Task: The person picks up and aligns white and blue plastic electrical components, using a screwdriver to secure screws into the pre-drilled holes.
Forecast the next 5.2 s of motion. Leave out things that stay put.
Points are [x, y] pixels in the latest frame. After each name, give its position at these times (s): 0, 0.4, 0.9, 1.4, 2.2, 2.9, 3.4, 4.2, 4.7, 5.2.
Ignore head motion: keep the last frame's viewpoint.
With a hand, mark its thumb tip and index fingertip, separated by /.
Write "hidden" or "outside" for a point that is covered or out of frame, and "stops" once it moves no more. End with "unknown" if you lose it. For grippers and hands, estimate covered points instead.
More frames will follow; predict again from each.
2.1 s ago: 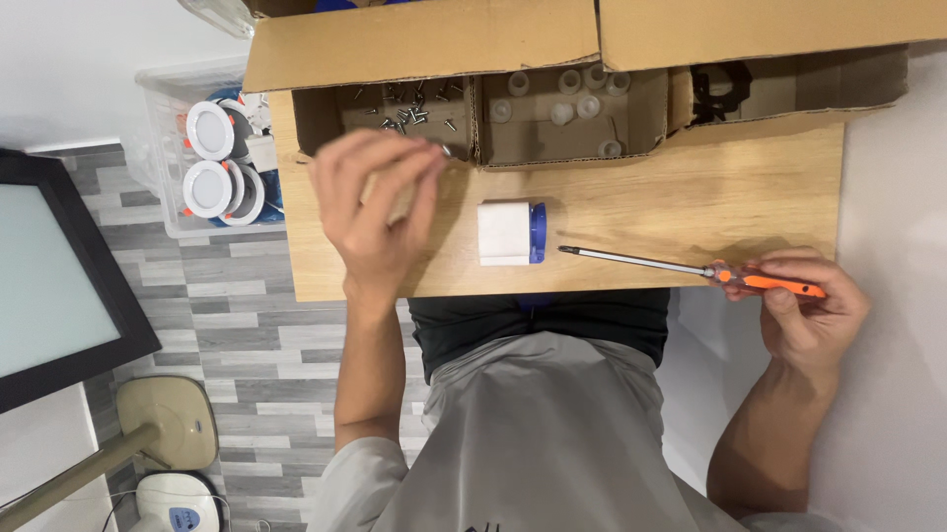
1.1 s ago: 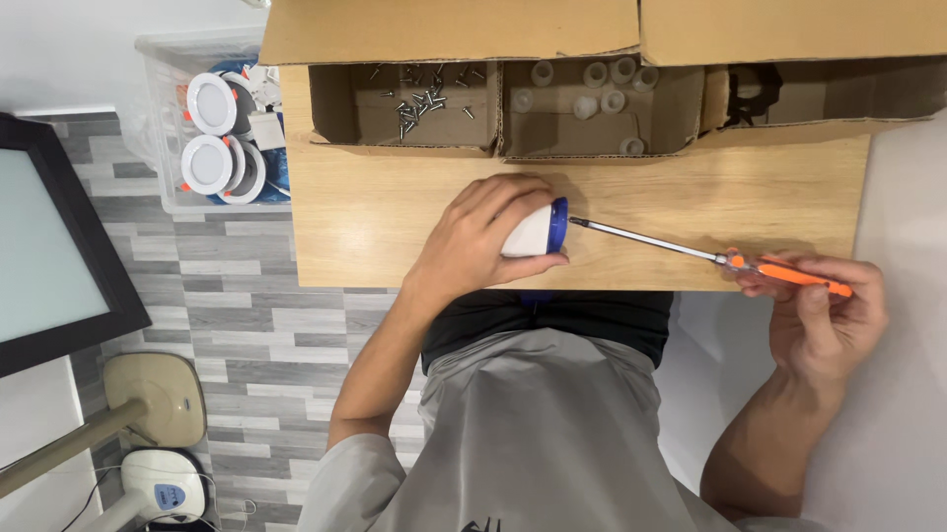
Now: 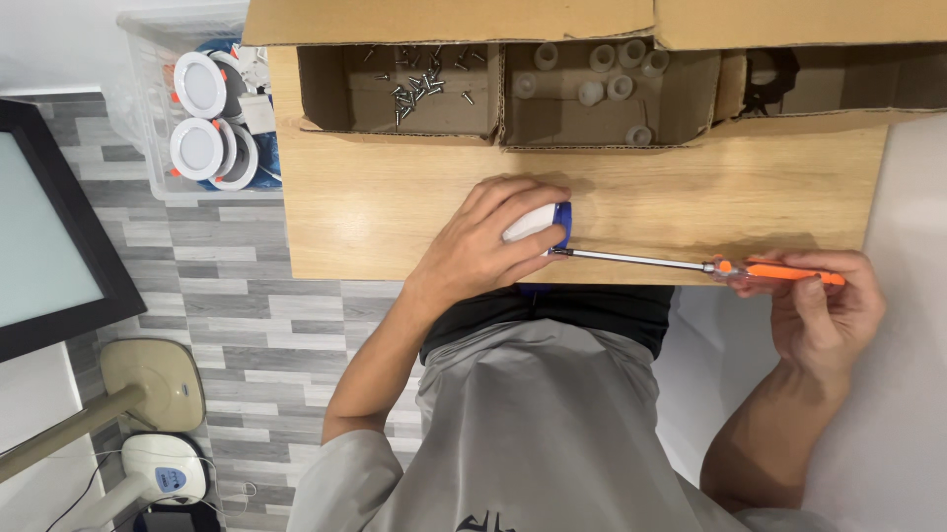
right hand: [808, 279]/[794, 263] [807, 278]/[794, 265] [814, 279]/[794, 265] [815, 270]/[786, 263] [783, 305]/[777, 278] [750, 301]/[780, 276] [769, 288]/[776, 275] [756, 294]/[787, 270] [769, 280]/[774, 261] [774, 261]/[759, 260]

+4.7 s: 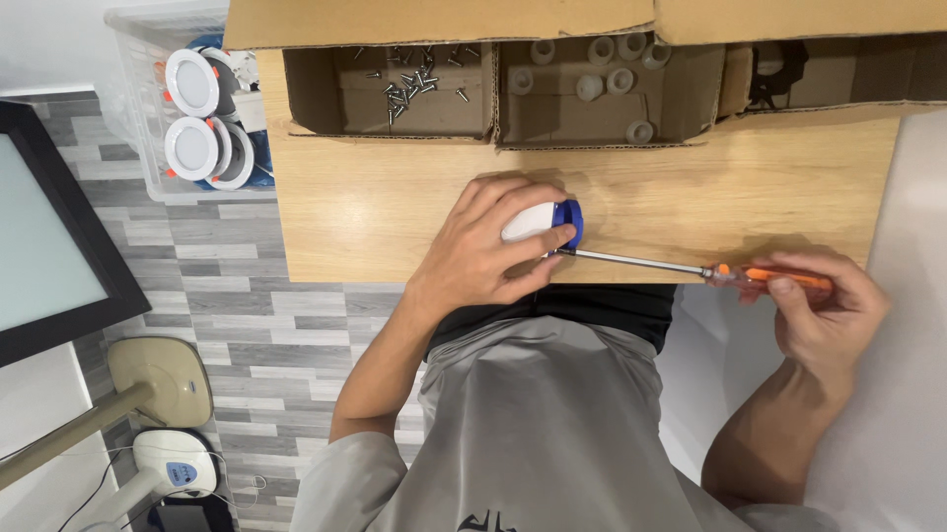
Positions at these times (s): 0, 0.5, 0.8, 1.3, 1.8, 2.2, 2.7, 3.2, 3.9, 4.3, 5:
orange-handled screwdriver: [695, 269] [693, 273] [700, 266] [702, 270] [719, 271] [730, 270] [758, 256] [745, 256] [721, 265] [710, 268] [698, 270]
small silver screw: [552, 251] [554, 251] [555, 250] [557, 249] [568, 247] [579, 247] [442, 116] hidden hidden hidden hidden
left hand: [565, 251]/[570, 232] [549, 251]/[571, 233] [549, 249]/[569, 233] [553, 247]/[568, 235] [573, 240]/[571, 236] [574, 248]/[571, 248] [438, 118]/[434, 119] [570, 253]/[546, 189] [552, 253]/[559, 235] [547, 248]/[561, 236] [546, 249]/[569, 235]
right hand: [775, 277]/[780, 257] [780, 257]/[764, 256] [754, 290]/[791, 268] [777, 285]/[784, 264] [792, 299]/[812, 290] [812, 299]/[827, 291] [855, 301]/[861, 283] [845, 289]/[858, 273] [823, 282]/[826, 267] [808, 284]/[810, 269] [759, 291]/[779, 268]

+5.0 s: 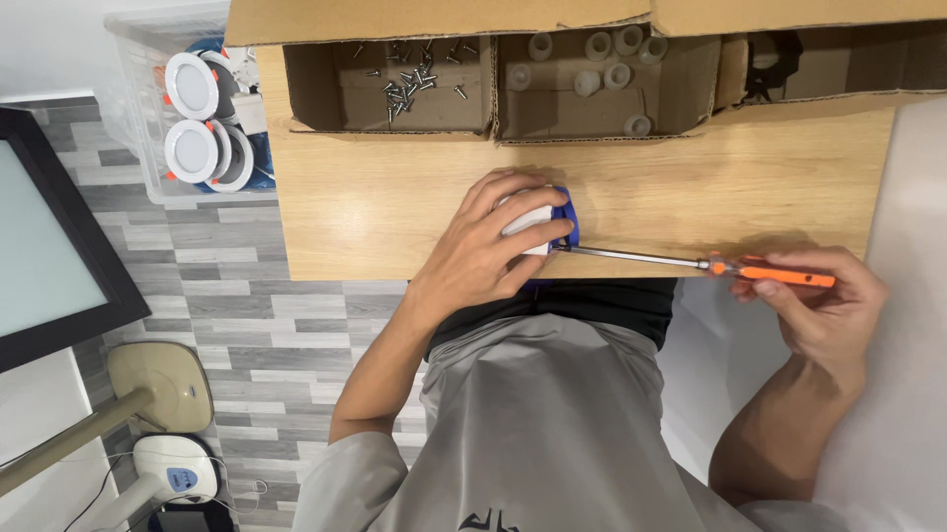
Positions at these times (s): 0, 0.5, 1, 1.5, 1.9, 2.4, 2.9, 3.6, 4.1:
white plastic socket housing: [528, 225] [529, 225] [530, 225] [534, 229] stops
blue socket with hinged lid: [564, 217] [566, 218] [569, 221] [573, 226] [575, 232] [576, 245] [576, 245] [576, 233] [579, 230]
left hand: [545, 242]/[568, 227] [546, 243]/[569, 228] [556, 246]/[571, 229] [562, 251]/[570, 235] [555, 259]/[568, 242] [551, 260]/[567, 250] [554, 259]/[570, 249] [557, 253]/[568, 245] [561, 251]/[572, 241]
right hand: [758, 283]/[778, 260] [773, 257]/[749, 270] [774, 305]/[762, 246] [750, 293]/[789, 266] [762, 256]/[767, 252] [768, 251]/[763, 252] [787, 245]/[761, 254] [752, 261]/[770, 248] [777, 243]/[762, 243]

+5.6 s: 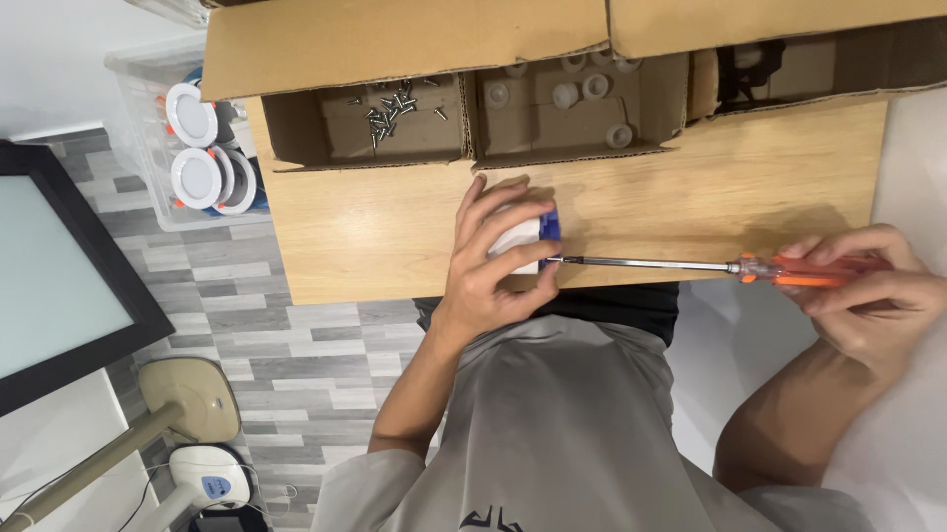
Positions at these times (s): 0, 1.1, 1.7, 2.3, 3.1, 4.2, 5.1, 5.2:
orange-handled screwdriver: [716, 266] [702, 206] [676, 209] [672, 223] [672, 223] [713, 200] outside outside
white plastic socket housing: [516, 244] [531, 242] [530, 249] [538, 237] stops
blue socket with hinged lid: [550, 235] [556, 243] [552, 247] [588, 290] [403, 262] outside hidden hidden
left hand: [559, 256]/[557, 251] [583, 291]/[586, 212] [579, 285]/[574, 213] [610, 335]/[610, 286] [431, 335]/[350, 248] outside unknown
right hand: [783, 294]/[812, 303] [741, 228]/[764, 210] [709, 226]/[726, 214] [639, 250]/[636, 230] [943, 135]/[903, 142] [701, 191]/[696, 186] outside outside

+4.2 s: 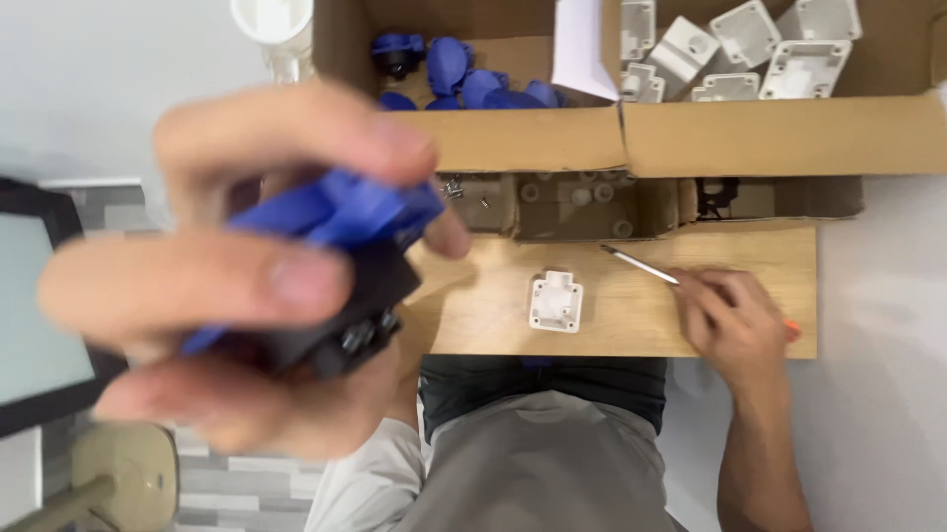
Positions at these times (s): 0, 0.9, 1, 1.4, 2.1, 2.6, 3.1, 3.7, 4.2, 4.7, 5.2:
orange-handled screwdriver: [695, 288] [729, 159] [726, 158] [732, 162] [719, 169] [761, 155] [740, 179] [716, 176] [718, 179] [727, 188] [725, 186]
blue socket with hinged lid: [329, 266] [506, 108] [504, 104] [517, 108] [512, 116] [481, 91] [528, 118] [527, 112] [529, 105] [513, 118] [531, 118]
left hand: outside [475, 49]/[551, 72] [475, 42]/[551, 69] [507, 48]/[561, 80] [504, 58]/[566, 95] [461, 15]/[534, 41] [524, 54]/[586, 86] [527, 48]/[579, 89] [525, 43]/[584, 75] [490, 50]/[566, 80] [527, 46]/[588, 83]
right hand: [684, 285]/[680, 280] [752, 129]/[685, 145] [753, 134]/[666, 144] [745, 134]/[654, 148] [738, 152]/[643, 153] [779, 149]/[687, 137] [731, 148]/[628, 180] [728, 159]/[613, 175] [729, 162]/[620, 161] [733, 164]/[624, 179] [724, 158]/[620, 178]

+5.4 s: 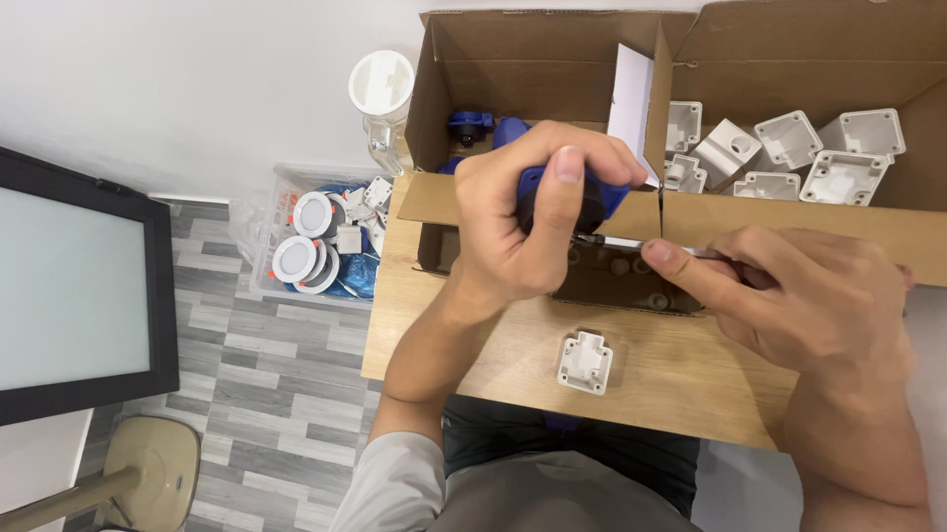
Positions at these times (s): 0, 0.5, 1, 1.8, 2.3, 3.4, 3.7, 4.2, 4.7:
orange-handled screwdriver: [740, 263] [769, 252] [721, 276] [879, 307] [859, 295] [826, 338] [821, 315] [798, 294] [788, 287]
blue socket with hinged lid: [570, 198] [576, 184] [569, 203] [510, 216] [593, 211] [674, 250] [668, 241] [683, 223] [700, 228]
left hand: [570, 151]/[617, 179] [566, 137]/[622, 161] [554, 163]/[607, 181] [481, 243]/[542, 180] [600, 274]/[614, 140] [700, 293]/[692, 194] [669, 281]/[731, 185] [712, 282]/[758, 138] [691, 275]/[768, 144]
right hand: [743, 237]/[652, 250] [782, 236]/[655, 235] [720, 249]/[639, 245] [830, 280]/[827, 243] [810, 263]/[799, 231] [724, 319]/[750, 272] [738, 288]/[759, 243] [710, 271]/[753, 215] [677, 268]/[754, 205]

